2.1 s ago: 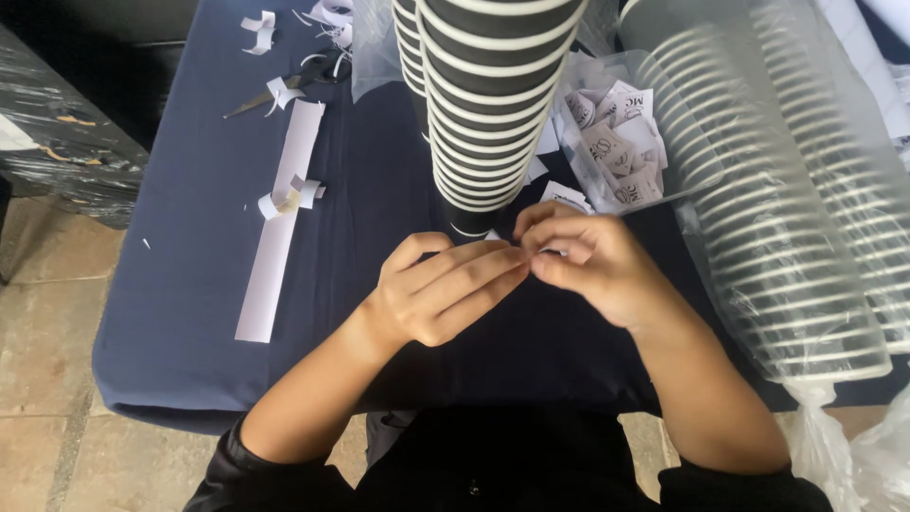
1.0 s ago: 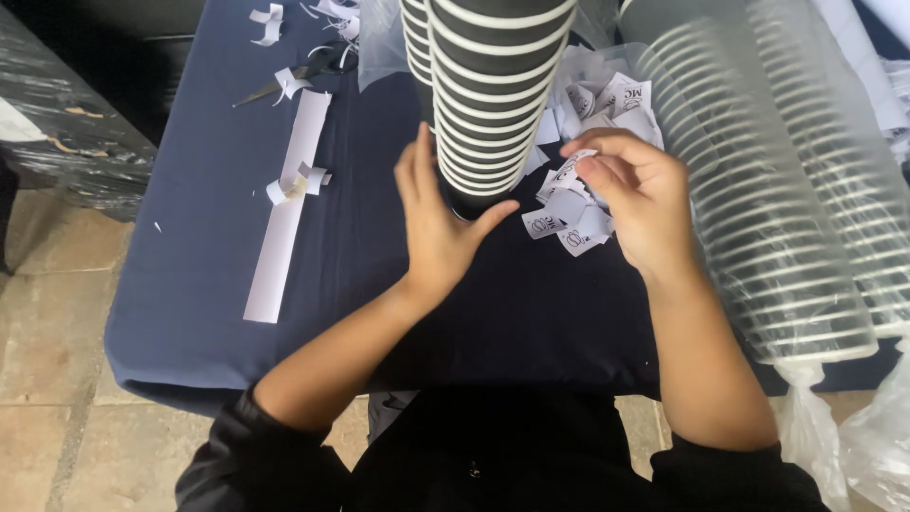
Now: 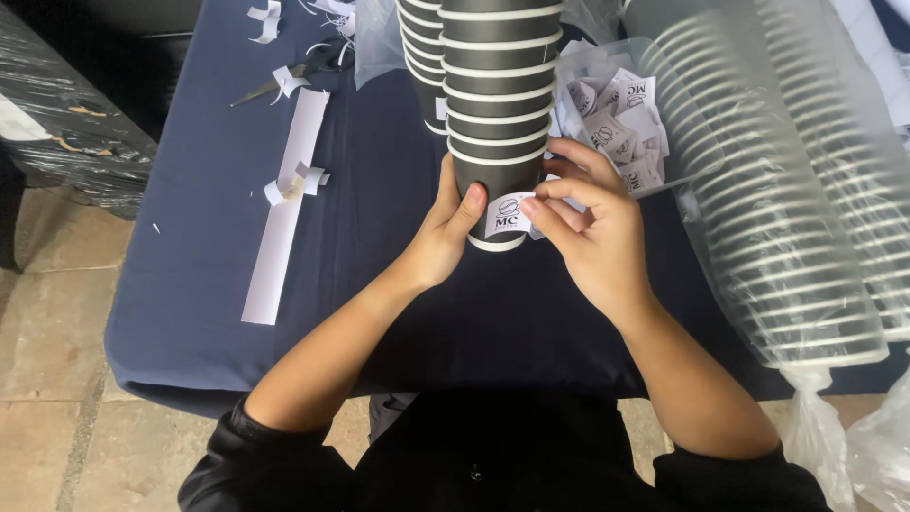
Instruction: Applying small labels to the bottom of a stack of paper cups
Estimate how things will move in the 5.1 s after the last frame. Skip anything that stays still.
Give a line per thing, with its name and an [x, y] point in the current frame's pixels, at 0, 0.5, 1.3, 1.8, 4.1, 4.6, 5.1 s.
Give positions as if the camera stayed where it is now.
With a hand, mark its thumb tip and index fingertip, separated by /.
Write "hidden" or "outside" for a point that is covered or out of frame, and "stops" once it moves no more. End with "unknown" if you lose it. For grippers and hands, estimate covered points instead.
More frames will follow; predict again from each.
tall stack of black paper cups: [499, 107] [503, 102] [506, 101] [477, 109] [502, 121] [483, 113] [461, 105]
left hand: [478, 181]/[473, 127] [482, 184]/[478, 129] [474, 206]/[473, 129] [510, 213]/[450, 137] unknown
right hand: [524, 202]/[532, 203] [525, 198]/[535, 199] [502, 202]/[541, 201] [532, 188]/[565, 150] [477, 249]/[546, 122] [544, 193]/[542, 151] [567, 204]/[556, 192]

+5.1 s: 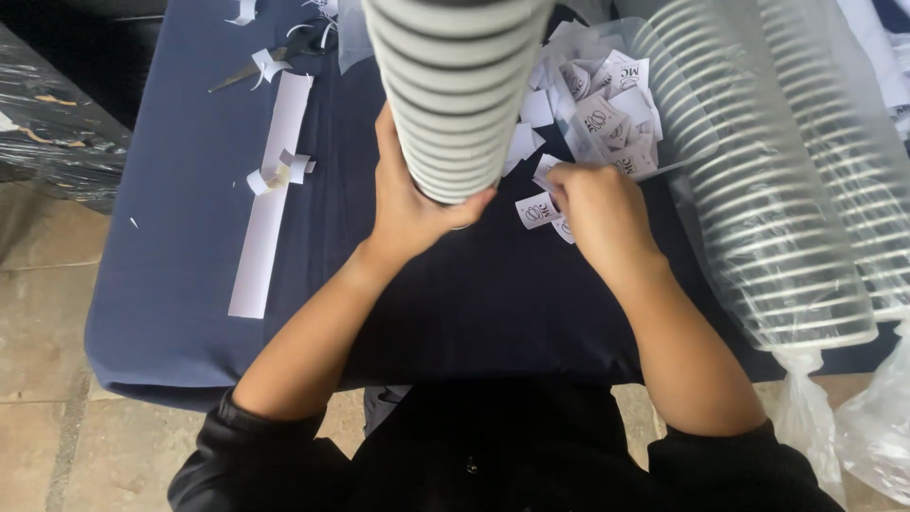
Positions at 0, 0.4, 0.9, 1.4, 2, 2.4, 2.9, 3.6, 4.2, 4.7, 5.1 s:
white MC logo label: [549, 172] [552, 185] [522, 201] [507, 184] [502, 182] [501, 183] [500, 182] [498, 181] [504, 192] [515, 201] [496, 178]
left hand: [492, 194]/[401, 89] [469, 194]/[432, 160] [517, 226]/[516, 220] [514, 218]/[517, 213] [511, 216]/[515, 213] [510, 216]/[513, 215] [508, 217]/[513, 215] [508, 214]/[512, 213] [516, 225]/[530, 221] [493, 217]/[495, 215] [480, 181]/[472, 176]
right hand: [562, 194]/[551, 182] [551, 162]/[539, 148] [559, 198]/[553, 200] [523, 218]/[524, 211] [518, 219]/[519, 210] [517, 219]/[517, 211] [519, 219]/[517, 211] [516, 222]/[515, 211] [526, 227]/[524, 220] [594, 142]/[592, 131] [529, 182]/[533, 163]

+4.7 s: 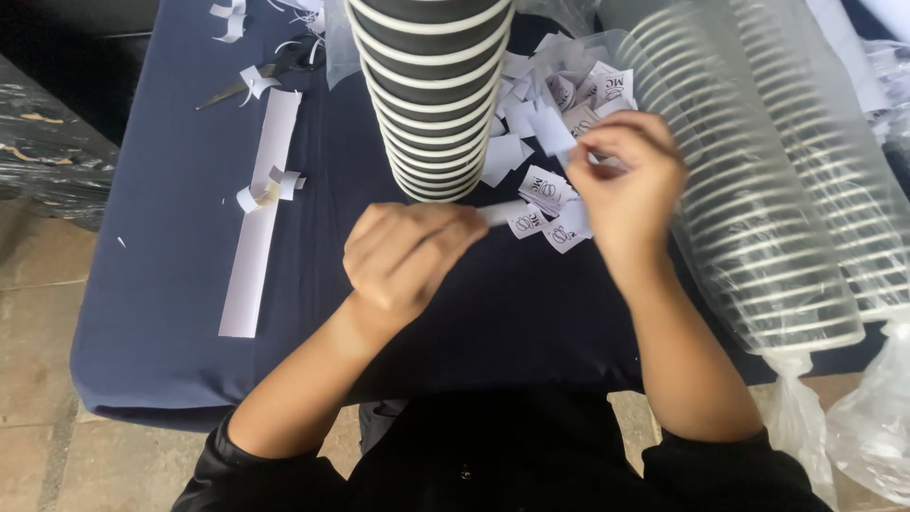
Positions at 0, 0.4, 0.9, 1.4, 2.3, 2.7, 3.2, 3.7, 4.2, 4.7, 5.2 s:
tall stack of black paper cups: [434, 94] [434, 94] [434, 94] [434, 94] [407, 92] [420, 101] [442, 110] [446, 114] [447, 115] [447, 115] [452, 122]
white MC logo label: [502, 213] [482, 191] [484, 179] [495, 183] [478, 273] [514, 266] [535, 224] [486, 234] [482, 228] [481, 225] [495, 236]
single black paper cup: hidden hidden hidden hidden [438, 211] [447, 225] [455, 240] [465, 224] [466, 224] [466, 223] [480, 235]
left hand: [480, 231]/[482, 228] [466, 194]/[458, 189] [464, 203]/[451, 202] [474, 211]/[422, 193] [468, 209]/[392, 112] [455, 218]/[404, 117] [466, 227]/[395, 106] [441, 194]/[399, 105] [438, 195]/[399, 106] [424, 197]/[400, 108] [466, 255]/[403, 128]
right hand: [580, 152]/[578, 140] [516, 193]/[519, 175] [507, 205]/[508, 189] [513, 190]/[509, 185] [491, 245]/[494, 249] [525, 240]/[521, 248] [541, 216]/[531, 206] [506, 228]/[505, 223] [503, 223]/[506, 225] [501, 222]/[504, 223] [482, 226]/[524, 234]

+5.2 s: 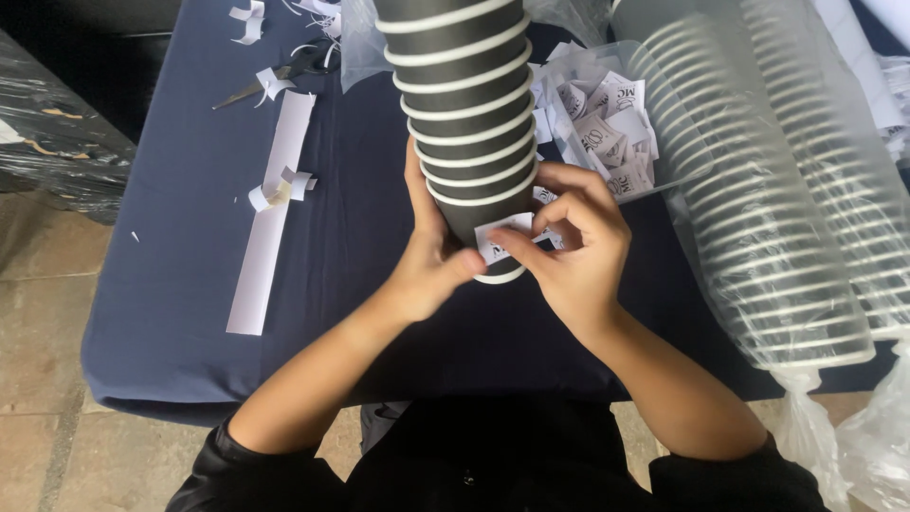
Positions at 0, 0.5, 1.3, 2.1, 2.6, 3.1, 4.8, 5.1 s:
tall stack of black paper cups: [466, 125] [457, 127] [435, 122] [596, 122] [666, 133] [734, 126] [451, 122] [442, 123]
white MC logo label: [503, 238] [491, 244] [490, 224] hidden hidden hidden hidden hidden
single black paper cup: [489, 236] [487, 241] [484, 226] [493, 247] [501, 260] [401, 124] hidden hidden
left hand: [475, 255]/[417, 129] [515, 264]/[407, 133] [502, 242]/[396, 119] [535, 284]/[449, 141] [542, 297]/[519, 139] [461, 166]/[372, 81] unknown
right hand: [491, 228]/[533, 237] [527, 215]/[543, 193] [528, 215]/[532, 175] [504, 247]/[577, 137] [534, 241]/[596, 133] [681, 198]/[673, 97] [439, 272]/[480, 157] [485, 238]/[480, 172]

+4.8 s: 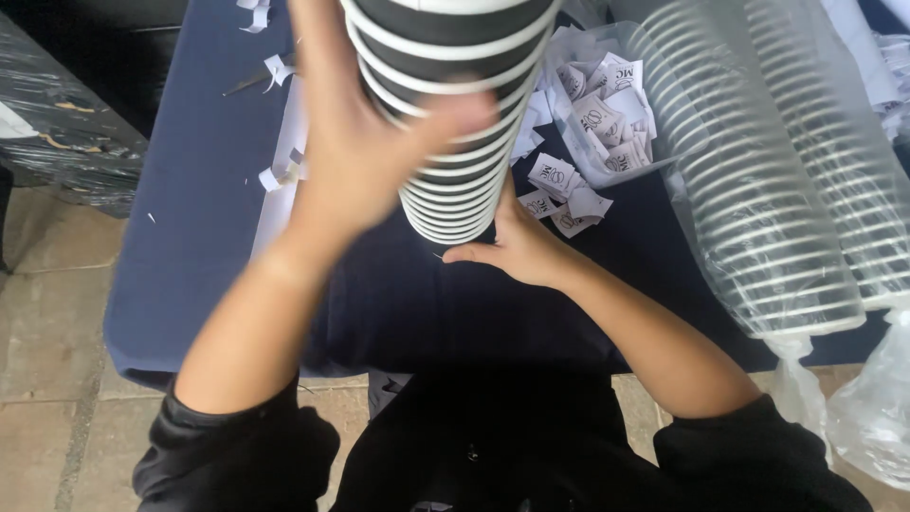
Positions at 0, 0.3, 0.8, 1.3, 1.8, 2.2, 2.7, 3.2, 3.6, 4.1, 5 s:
tall stack of black paper cups: [455, 107] [447, 106] [442, 90] [444, 81] stops
white MC logo label: hidden hidden hidden [529, 182] [538, 199] [533, 201] [498, 180] [491, 183] [484, 188] [484, 191] [523, 195]
right hand: [444, 258]/[483, 144] [490, 224]/[484, 160] [565, 193]/[554, 188] [540, 181]/[536, 184] [554, 181]/[554, 186] [543, 183]/[535, 185] [512, 188]/[511, 154] [502, 215]/[505, 208] [506, 221]/[504, 213] [506, 224]/[507, 216] [548, 167]/[543, 164]

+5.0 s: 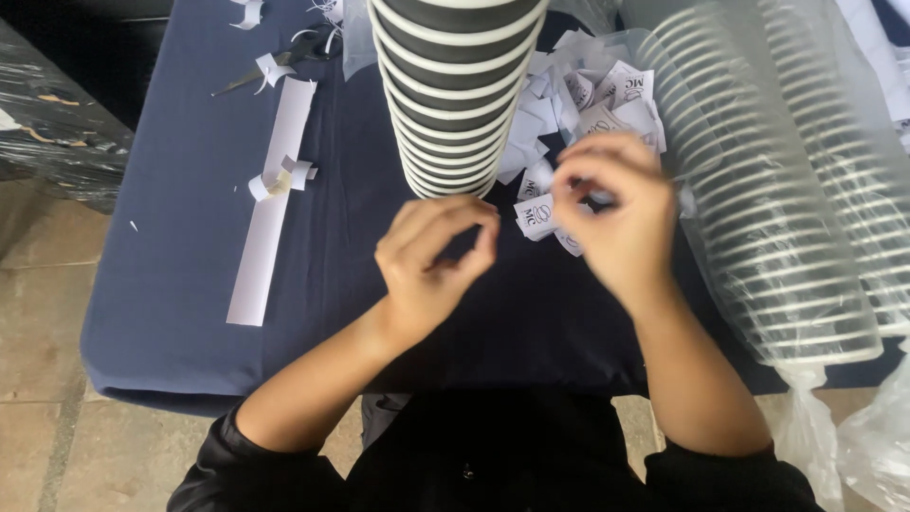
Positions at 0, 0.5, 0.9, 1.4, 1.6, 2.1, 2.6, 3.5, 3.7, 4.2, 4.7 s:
tall stack of black paper cups: [455, 92] [455, 92] [455, 92] [455, 92] [455, 92] [456, 101] [434, 109] [442, 117] [442, 117] [468, 129] [464, 133]
white MC logo label: [535, 216] [507, 205] [507, 207] [515, 224] [515, 225] [554, 181] [496, 230] [488, 229] [488, 229] [498, 250] [504, 243]
left hand: [505, 225]/[499, 217] [517, 233]/[515, 222] [505, 222]/[505, 219] [504, 248]/[503, 246] [508, 255]/[505, 255] [497, 218]/[409, 118] [476, 221]/[431, 132] [439, 199]/[443, 135] [440, 200]/[444, 137] [461, 217]/[465, 150] [456, 213]/[470, 152]
right hand: [561, 183]/[555, 181] [525, 227]/[522, 219] [534, 214]/[533, 208] [565, 151]/[552, 135] [540, 194]/[532, 208] [555, 177]/[549, 169] [507, 217]/[512, 217] [499, 219]/[512, 224] [496, 218]/[511, 226] [510, 220]/[545, 207] [475, 240]/[547, 207]

